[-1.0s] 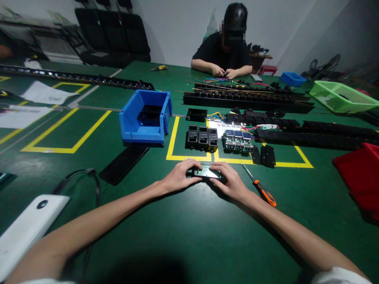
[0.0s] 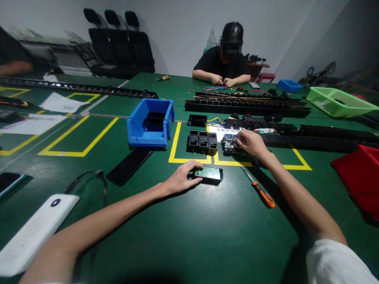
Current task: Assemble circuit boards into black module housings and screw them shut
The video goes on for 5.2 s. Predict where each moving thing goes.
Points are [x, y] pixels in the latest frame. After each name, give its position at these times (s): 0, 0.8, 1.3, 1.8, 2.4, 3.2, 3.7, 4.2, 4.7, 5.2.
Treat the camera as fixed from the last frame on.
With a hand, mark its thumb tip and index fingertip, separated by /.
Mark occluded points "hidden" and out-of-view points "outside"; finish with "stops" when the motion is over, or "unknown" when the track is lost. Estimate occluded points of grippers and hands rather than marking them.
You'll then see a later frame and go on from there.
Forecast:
black module housing with green circuit board: [207, 175] [208, 174] [207, 174] [208, 174] [208, 174] [198, 173] [201, 177] [200, 183] [207, 180] [205, 179]
black cover plate: hidden hidden hidden [267, 158] [275, 158] [210, 172] [206, 175] [211, 173] [210, 171] [207, 174]
right hand: [237, 140]/[237, 140] [243, 141]/[243, 142] [255, 142]/[258, 141] [259, 154]/[270, 158] [275, 153]/[279, 156] [212, 169]/[212, 166] [211, 178]/[208, 162] [214, 170]/[218, 160] [218, 167]/[223, 159] [214, 175]/[214, 170]

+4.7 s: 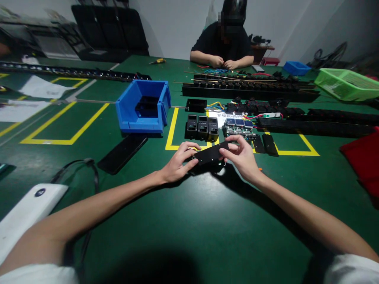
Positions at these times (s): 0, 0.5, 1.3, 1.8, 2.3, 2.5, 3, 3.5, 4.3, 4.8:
left hand: [197, 161]/[200, 159] [199, 164]/[201, 158] [202, 167]/[201, 160] [201, 164]/[202, 146] [201, 163]/[203, 149] [200, 162]/[201, 149] stops
right hand: [220, 151]/[226, 142] [215, 160]/[216, 154] [211, 165]/[210, 149] [213, 163]/[210, 151] [216, 163]/[215, 149] [215, 163]/[214, 148] [223, 162]/[220, 147] [217, 166]/[213, 154] stops

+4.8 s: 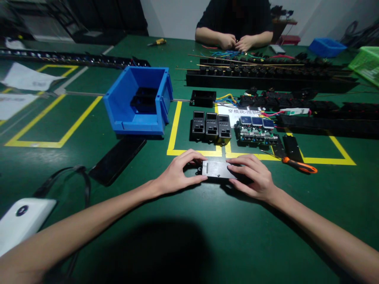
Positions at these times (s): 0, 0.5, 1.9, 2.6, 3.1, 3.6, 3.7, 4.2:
black module housing with green circuit board: [218, 174] [218, 173] [219, 173] [219, 173] [219, 190] [209, 182] [211, 181] [212, 187]
black cover plate: [219, 170] [219, 168] [220, 169] [219, 170] [229, 190] [222, 182] [223, 181] [224, 187]
left hand: [206, 178]/[207, 162] [206, 179]/[207, 162] [206, 180]/[207, 161] [207, 184]/[207, 168] [206, 175]/[215, 165] [216, 172]/[218, 163] [214, 173]/[216, 162] [214, 176]/[217, 165]
right hand: [231, 181]/[227, 169] [230, 180]/[232, 172] [231, 182]/[230, 165] [229, 182]/[228, 163] [234, 188]/[230, 173] [241, 177]/[240, 158] [232, 193]/[233, 166] [223, 218]/[224, 171]

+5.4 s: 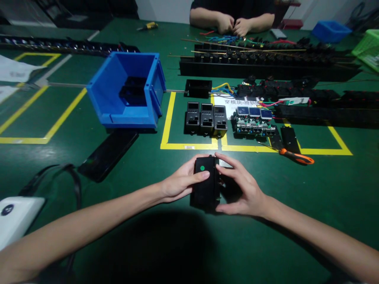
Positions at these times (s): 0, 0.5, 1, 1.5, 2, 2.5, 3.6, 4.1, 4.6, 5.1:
black module housing with green circuit board: [204, 181] [206, 183] [204, 182] [204, 183] [204, 186] [199, 187] [189, 171] [191, 171] [188, 177] [188, 179]
black cover plate: [217, 181] [218, 183] [217, 182] [217, 183] [216, 186] [212, 186] [201, 169] [202, 170] [199, 176] [199, 178]
orange-handled screwdriver: [292, 155] [292, 155] [292, 155] [292, 155] [292, 155] [292, 155] [245, 161] [245, 163] [242, 166] [243, 166]
left hand: [210, 173]/[213, 158] [212, 173]/[213, 158] [210, 173]/[212, 158] [210, 175]/[211, 160] [212, 178]/[211, 164] [209, 175]/[211, 163] [194, 150]/[200, 143] [200, 152]/[203, 145] [191, 151]/[200, 153] [197, 157]/[199, 157]
right hand: [216, 212]/[217, 167] [218, 212]/[219, 168] [218, 207]/[218, 167] [218, 208]/[217, 170] [218, 214]/[215, 173] [260, 173]/[256, 158] [246, 163]/[245, 159] [246, 163]/[245, 161] [242, 163]/[238, 167] [242, 163]/[235, 169]

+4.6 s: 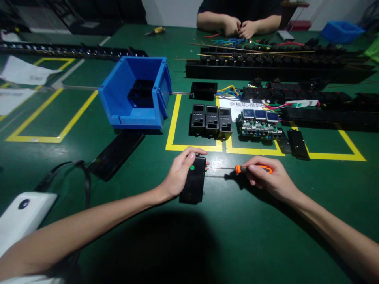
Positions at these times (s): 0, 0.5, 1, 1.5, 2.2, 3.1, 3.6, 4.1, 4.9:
black module housing with green circuit board: [193, 179] [193, 181] [192, 181] [192, 178] [194, 165] stops
orange-handled screwdriver: [247, 169] [248, 169] [247, 171] [246, 169] [242, 158] [243, 157] [242, 158] [244, 158] [242, 156]
left hand: [196, 153]/[205, 155] [202, 159]/[205, 159] [203, 158]/[202, 160] [199, 154]/[201, 157] [200, 143]/[200, 144] stops
right hand: [247, 167]/[243, 170] [247, 167]/[240, 172] [244, 170]/[242, 174] [242, 168]/[238, 170] [237, 156]/[233, 160] [237, 158]/[231, 155] [237, 162]/[231, 154] [245, 146]/[235, 150] [236, 156]/[230, 155]

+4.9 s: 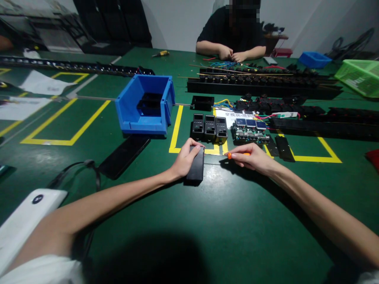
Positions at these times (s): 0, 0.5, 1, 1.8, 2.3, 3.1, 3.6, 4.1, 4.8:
right hand: [230, 156]/[226, 156] [232, 160]/[226, 154] [235, 156]/[226, 154] [230, 159]/[224, 155] [233, 161]/[225, 154] [229, 158]/[224, 160] [231, 163]/[224, 157] [233, 164]/[226, 159] [229, 157]/[224, 161]

